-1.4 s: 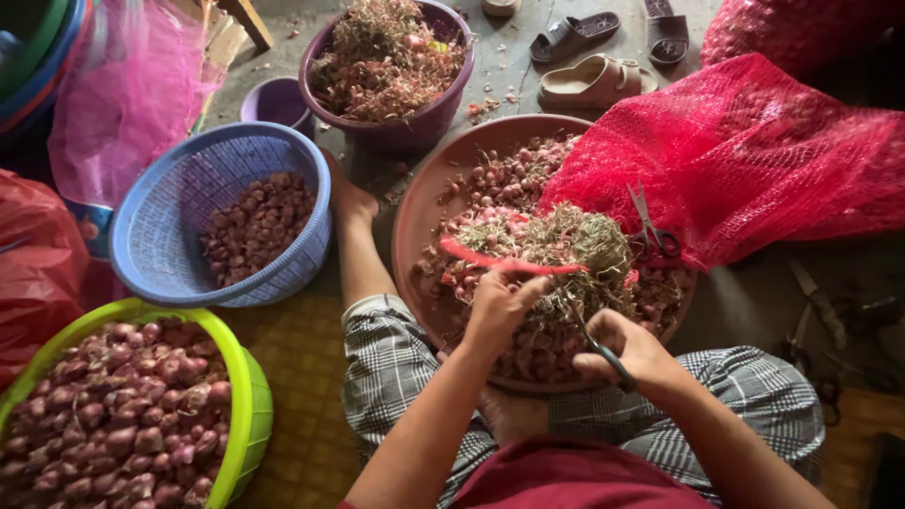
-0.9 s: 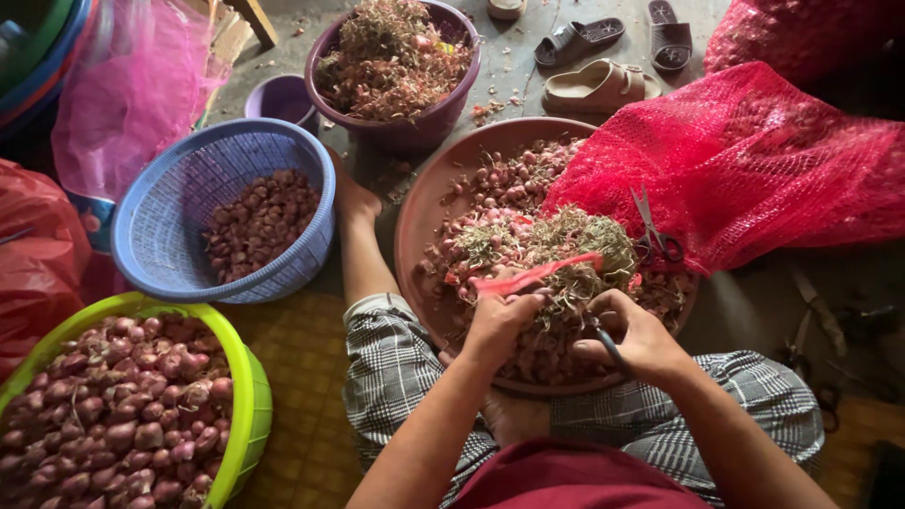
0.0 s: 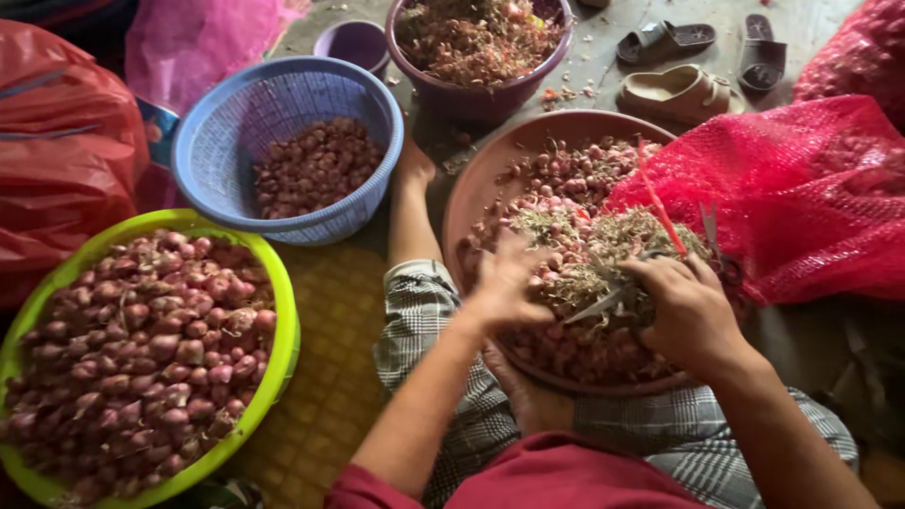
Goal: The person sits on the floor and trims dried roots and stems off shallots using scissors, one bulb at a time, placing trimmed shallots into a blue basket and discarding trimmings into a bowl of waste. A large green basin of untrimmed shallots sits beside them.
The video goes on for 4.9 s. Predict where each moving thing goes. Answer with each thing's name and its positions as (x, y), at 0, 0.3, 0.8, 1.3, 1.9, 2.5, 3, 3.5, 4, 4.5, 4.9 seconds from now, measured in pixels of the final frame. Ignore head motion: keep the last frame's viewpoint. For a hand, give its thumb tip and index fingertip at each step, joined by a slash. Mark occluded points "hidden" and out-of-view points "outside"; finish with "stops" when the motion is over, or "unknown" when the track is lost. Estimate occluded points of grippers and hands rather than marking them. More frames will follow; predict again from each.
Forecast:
dark-handled scissors: (626, 293) (638, 267) (822, 204) (701, 265) (702, 275) (616, 339) (609, 321) (642, 356) (620, 337) (629, 354) (618, 352)
bunch of shallots with dried stems: (611, 269) (620, 267) (739, 216) (627, 258) (610, 256) stops
small handful of shallots: hidden hidden hidden hidden hidden (567, 283) (566, 288) (572, 285) (562, 294) (550, 298) (552, 298)
left hand: (547, 312)/(548, 244) (605, 302)/(588, 265) (686, 242)/(679, 181) (610, 284)/(598, 225) (573, 254)/(580, 229) (571, 272)/(557, 253) (575, 289)/(565, 271) (577, 298)/(573, 277) (576, 301)/(565, 293) (560, 307)/(542, 286) (568, 298)/(554, 286)
right hand: (628, 323)/(628, 262) (644, 288)/(641, 249) (739, 238)/(774, 204) (665, 290)/(688, 229) (667, 294)/(707, 260) (602, 360)/(605, 336) (590, 332)/(601, 317) (622, 373)/(625, 355) (601, 349)/(612, 337) (612, 370)/(614, 347) (605, 369)/(602, 341)

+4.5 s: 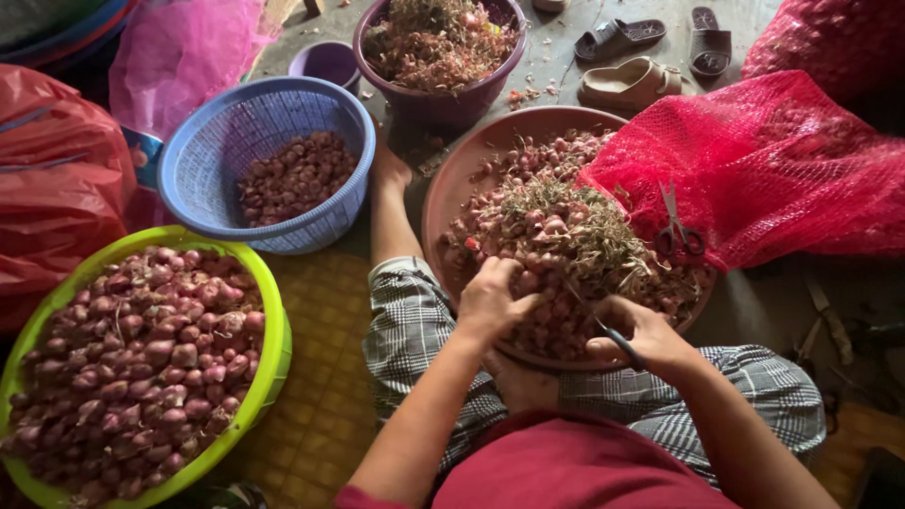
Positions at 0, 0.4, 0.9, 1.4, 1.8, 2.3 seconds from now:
dark-handled scissors: (605, 329) (596, 329) (624, 332) (601, 319) (621, 315) (607, 294)
small handful of shallots: (526, 283) (528, 283) (543, 276) (543, 287) (505, 256) hidden
left hand: (536, 290)/(518, 272) (543, 281)/(529, 272) (555, 279)/(547, 261) (563, 287)/(560, 291) (523, 251)/(522, 254) (414, 162)/(389, 147)
right hand: (590, 346)/(592, 325) (583, 345)/(581, 321) (614, 352)/(617, 340) (584, 335)/(590, 319) (605, 331)/(607, 309) (589, 304)/(594, 283)

